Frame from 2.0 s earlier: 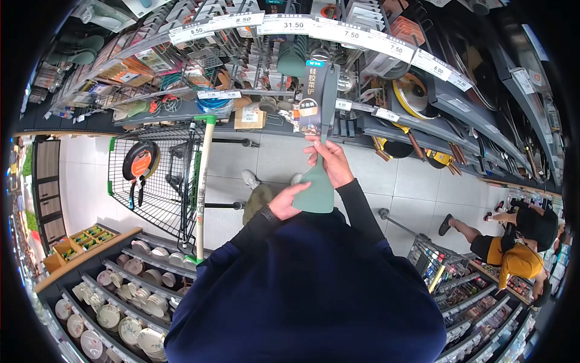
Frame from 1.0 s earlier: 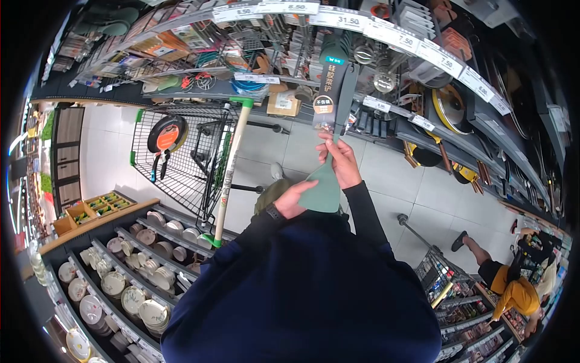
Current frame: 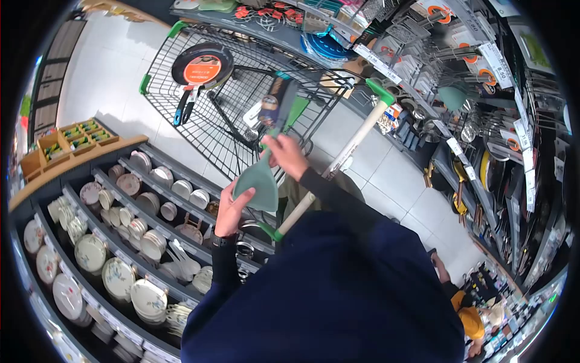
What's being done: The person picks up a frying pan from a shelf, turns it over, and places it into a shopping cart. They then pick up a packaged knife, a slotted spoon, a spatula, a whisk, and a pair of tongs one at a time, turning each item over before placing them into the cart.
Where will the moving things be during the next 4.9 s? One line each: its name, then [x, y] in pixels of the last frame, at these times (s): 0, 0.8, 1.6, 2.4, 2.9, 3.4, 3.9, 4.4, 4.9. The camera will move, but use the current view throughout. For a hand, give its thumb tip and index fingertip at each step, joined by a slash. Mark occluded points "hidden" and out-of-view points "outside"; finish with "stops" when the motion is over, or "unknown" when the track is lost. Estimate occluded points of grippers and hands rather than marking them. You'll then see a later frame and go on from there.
green silicone spatula: [270, 141] [274, 103] [266, 111] [312, 126] [312, 126] [312, 126] hidden hidden hidden
wire shopping cart with green trim: [245, 113] [245, 113] [245, 113] [246, 92] [226, 88] [209, 74] [203, 68] [213, 60] [213, 60]
left hand: [254, 189]/[256, 176] [251, 125]/[251, 126] [244, 124]/[244, 127] [300, 151]/[303, 153] [309, 161]/[304, 150] [281, 136]/[269, 132] [265, 127]/[253, 119] [399, 131]/[401, 112] [431, 101]/[432, 84]
right hand: [265, 139]/[265, 146] [261, 131]/[267, 127] [346, 175]/[347, 177] [351, 159]/[368, 138] [332, 138]/[347, 113] [309, 120]/[315, 88] [361, 123]/[366, 113] [482, 87]/[486, 85] [480, 83]/[485, 83]

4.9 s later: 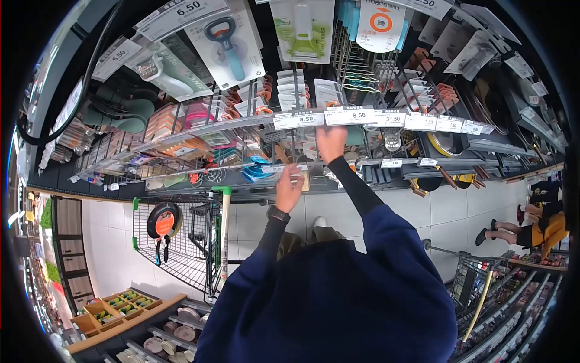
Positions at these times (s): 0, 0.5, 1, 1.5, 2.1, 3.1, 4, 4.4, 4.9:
steel whisk with card label: [317, 136] [325, 131] [324, 149] [335, 188] [315, 202] [310, 206] [335, 199] [335, 201] [331, 203]
left hand: [302, 177]/[295, 164] [306, 161]/[300, 147] [318, 186]/[302, 164] [331, 210]/[333, 208] [321, 222]/[325, 216] [316, 225]/[320, 219] [333, 230]/[345, 225] [339, 235]/[346, 229] [339, 236]/[342, 227]
right hand: [318, 124]/[324, 116] [331, 115]/[338, 104] [330, 138]/[337, 131] [341, 167]/[350, 159] [333, 135]/[339, 127] [329, 134]/[334, 128] [340, 176]/[325, 182] [340, 177]/[325, 179] [336, 197]/[322, 197]

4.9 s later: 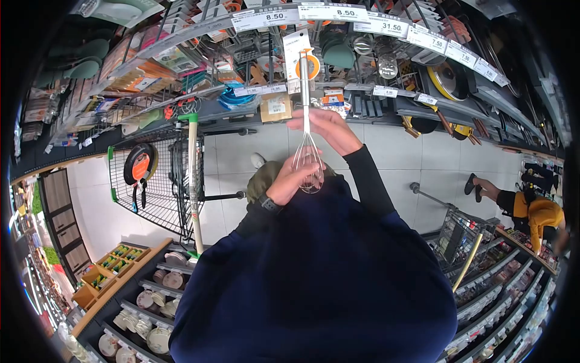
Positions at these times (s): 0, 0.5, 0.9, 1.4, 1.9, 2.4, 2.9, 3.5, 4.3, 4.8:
steel whisk with card label: [306, 121] [303, 120] [301, 118] [305, 116] [303, 122] [298, 121] [304, 119] [290, 117] [282, 120] [282, 123]
left hand: [315, 163]/[321, 153] [311, 162]/[314, 153] [298, 152]/[314, 149] [303, 153]/[317, 150] [299, 136]/[305, 133] [299, 134]/[305, 131] [306, 133]/[311, 133] [291, 127]/[300, 127] [281, 127]/[293, 133] [277, 129]/[287, 140]
right hand: [312, 113]/[295, 113] [301, 138]/[289, 135] [299, 138]/[288, 134] [302, 137]/[291, 134] [305, 147]/[293, 144] [307, 144]/[291, 146] [313, 142]/[297, 143] [299, 137]/[283, 141] [293, 135]/[280, 149] [285, 151]/[272, 157]

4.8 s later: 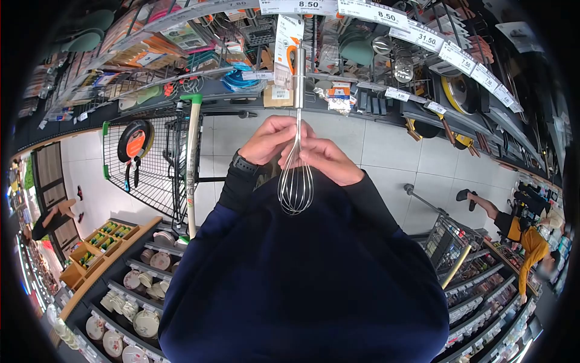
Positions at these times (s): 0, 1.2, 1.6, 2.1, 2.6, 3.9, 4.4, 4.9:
steel whisk with card label: [299, 120] [291, 114] [290, 116] [287, 118] [290, 115] [274, 109] [274, 112] [276, 120]
left hand: [293, 125]/[302, 138] [286, 124]/[297, 123] [284, 126]/[294, 125] [282, 126]/[292, 127] [281, 121]/[285, 124] [277, 123]/[281, 123] [276, 128]/[276, 131] [277, 132]/[281, 130]
right hand: [300, 151]/[284, 155] [289, 161]/[274, 147] [284, 163]/[270, 151] [289, 156]/[271, 148] [294, 149]/[277, 145] [282, 143]/[282, 132] [283, 117]/[279, 113] [275, 109]/[266, 109]

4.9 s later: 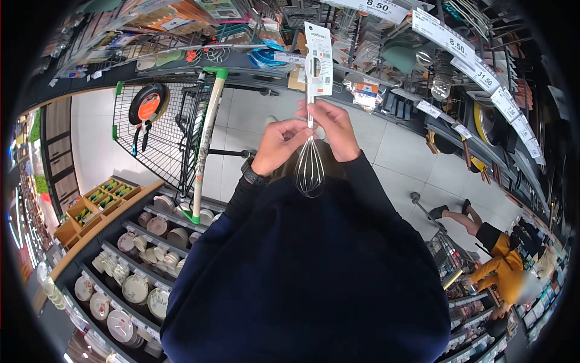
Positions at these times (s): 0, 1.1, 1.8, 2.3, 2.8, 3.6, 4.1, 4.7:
steel whisk with card label: [310, 118] [317, 117] [282, 120] [195, 120] [164, 136] [194, 118] [205, 110] [207, 114]
left hand: [308, 131]/[312, 130] [307, 124]/[303, 130] [267, 131]/[269, 137] [165, 137]/[180, 139] [137, 154]/[142, 151] [191, 130]/[190, 129] [198, 121]/[200, 119] [195, 122]/[196, 119]
right hand: [311, 107]/[300, 104] [329, 111]/[316, 103] [286, 113]/[272, 108] [169, 117]/[166, 119] [138, 136]/[139, 138] [180, 129]/[178, 128] stops

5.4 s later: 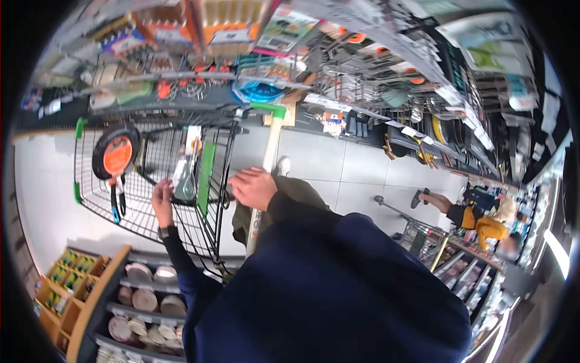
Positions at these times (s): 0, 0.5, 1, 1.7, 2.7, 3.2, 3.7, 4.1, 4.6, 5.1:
black-tipped steel tongs with card label: hidden hidden hidden hidden [393, 81] [404, 119] [407, 120] [407, 113] [383, 129] [385, 135]
left hand: [166, 186]/[167, 179] [258, 193]/[252, 181] [277, 206]/[263, 196] [259, 199]/[246, 203] [357, 180]/[358, 172] [368, 167]/[367, 153] [374, 170]/[375, 162] [372, 157]/[363, 140] [377, 169]/[372, 165] [374, 164]/[386, 169]
right hand: [236, 185]/[236, 184] [292, 151]/[303, 128] [294, 159]/[290, 132] [301, 150]/[294, 134] [383, 82]/[383, 78] [401, 122]/[395, 116] [404, 124]/[397, 118] [400, 123]/[394, 118] [384, 139]/[375, 137] [389, 148]/[379, 144]

